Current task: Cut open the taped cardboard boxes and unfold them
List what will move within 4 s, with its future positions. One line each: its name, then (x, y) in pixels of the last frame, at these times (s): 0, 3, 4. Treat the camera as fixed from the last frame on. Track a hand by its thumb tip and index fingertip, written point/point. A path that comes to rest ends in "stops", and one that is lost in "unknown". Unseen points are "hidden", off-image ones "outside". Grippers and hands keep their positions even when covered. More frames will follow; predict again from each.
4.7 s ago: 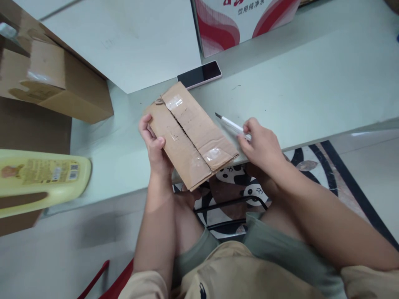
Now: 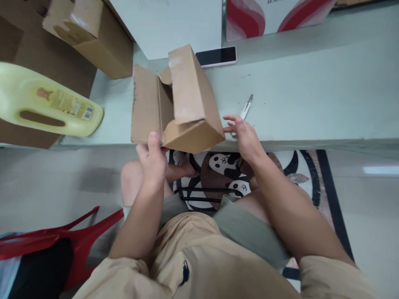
small brown cardboard box: (178, 101) (202, 101) (200, 107)
right hand: (237, 116)/(219, 119) (210, 140)/(218, 107) (216, 137)/(220, 107)

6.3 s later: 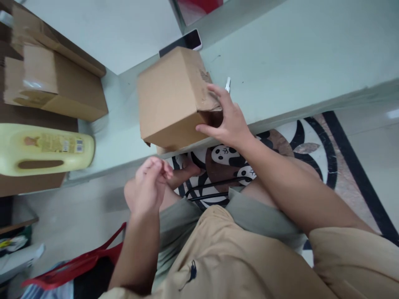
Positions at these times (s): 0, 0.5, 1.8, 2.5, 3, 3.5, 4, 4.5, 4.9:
small brown cardboard box: (176, 98) (172, 102) (170, 140) (175, 108) (176, 110) (168, 87) outside hidden outside
left hand: (155, 160)/(157, 166) (160, 144)/(141, 130) unknown
right hand: (194, 128)/(199, 86) (198, 131)/(204, 79) (211, 94)/(213, 100) (214, 102)/(214, 102) (204, 100)/(206, 102) (193, 112)/(207, 115) (318, 50)/(338, 70) outside outside

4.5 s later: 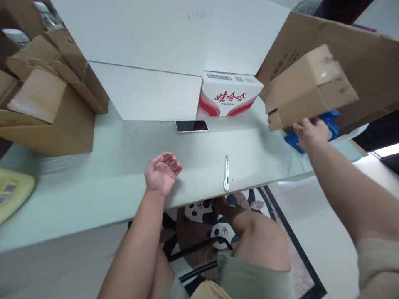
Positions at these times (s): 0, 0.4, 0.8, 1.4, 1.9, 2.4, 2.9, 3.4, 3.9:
small brown cardboard box: (307, 89) (264, 92) stops
smartphone: (192, 126) (192, 126) (192, 126) (192, 129) (191, 132) (165, 132) (165, 132) (191, 129) (191, 128)
left hand: (160, 157)/(168, 157) (153, 156)/(162, 155) (144, 162)/(152, 162) (145, 159)/(152, 159) (145, 160)/(153, 160) (134, 164)/(136, 168) (108, 176)/(105, 184) (106, 175)/(105, 181) (119, 168)/(118, 174)
right hand: (301, 122)/(304, 120) (263, 137)/(264, 136) (220, 149)/(219, 144) (193, 138)/(187, 126) (193, 140)/(186, 124) (146, 138)/(137, 126) (55, 147)/(21, 120) (200, 131)/(209, 124) (199, 128)/(202, 123)

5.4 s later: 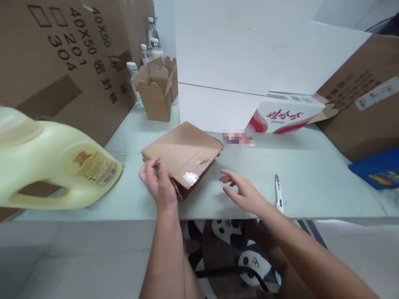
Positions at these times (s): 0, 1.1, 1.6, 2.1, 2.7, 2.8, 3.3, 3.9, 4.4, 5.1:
small brown cardboard box: hidden (203, 152) (238, 177) (223, 169) (221, 204) (221, 204) (198, 190) (235, 168) (226, 169) (229, 169)
right hand: (227, 188)/(219, 176) (272, 213)/(274, 185) (285, 253)/(278, 219) (266, 186)/(275, 164) (295, 226)/(263, 203) (289, 220)/(261, 207) (259, 183)/(242, 188) (291, 184)/(271, 173) (263, 196)/(258, 178) (269, 187)/(264, 192)

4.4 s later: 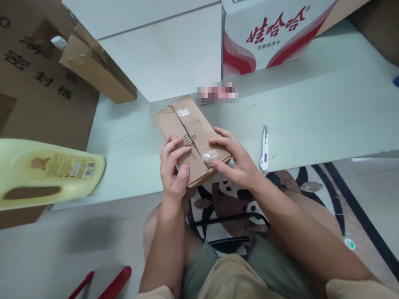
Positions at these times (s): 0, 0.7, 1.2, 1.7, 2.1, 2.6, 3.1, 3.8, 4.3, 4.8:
white utility knife: (264, 149) (264, 149) (256, 145) (247, 142) (286, 133) (313, 162) (292, 177) (253, 144) (255, 137) (255, 137)
small brown cardboard box: (192, 140) (194, 138) (199, 139) (202, 138) (211, 136) (220, 137) (216, 138) (219, 146) (202, 151) (188, 146)
left hand: (190, 166)/(193, 151) (198, 170)/(198, 154) (195, 170)/(202, 163) (200, 166)/(206, 159) (206, 163)/(213, 156) (221, 167)/(225, 157) (221, 169)/(225, 159) (235, 180)/(224, 162) (211, 197)/(191, 180) (189, 179)/(177, 171)
right hand: (211, 164)/(207, 145) (208, 154)/(207, 160) (239, 135)/(233, 134) (245, 147)/(237, 140) (257, 129)/(256, 114) (273, 155)/(271, 158) (267, 170)/(260, 171) (262, 146)/(248, 133) (247, 156)/(238, 154) (234, 165)/(220, 150)

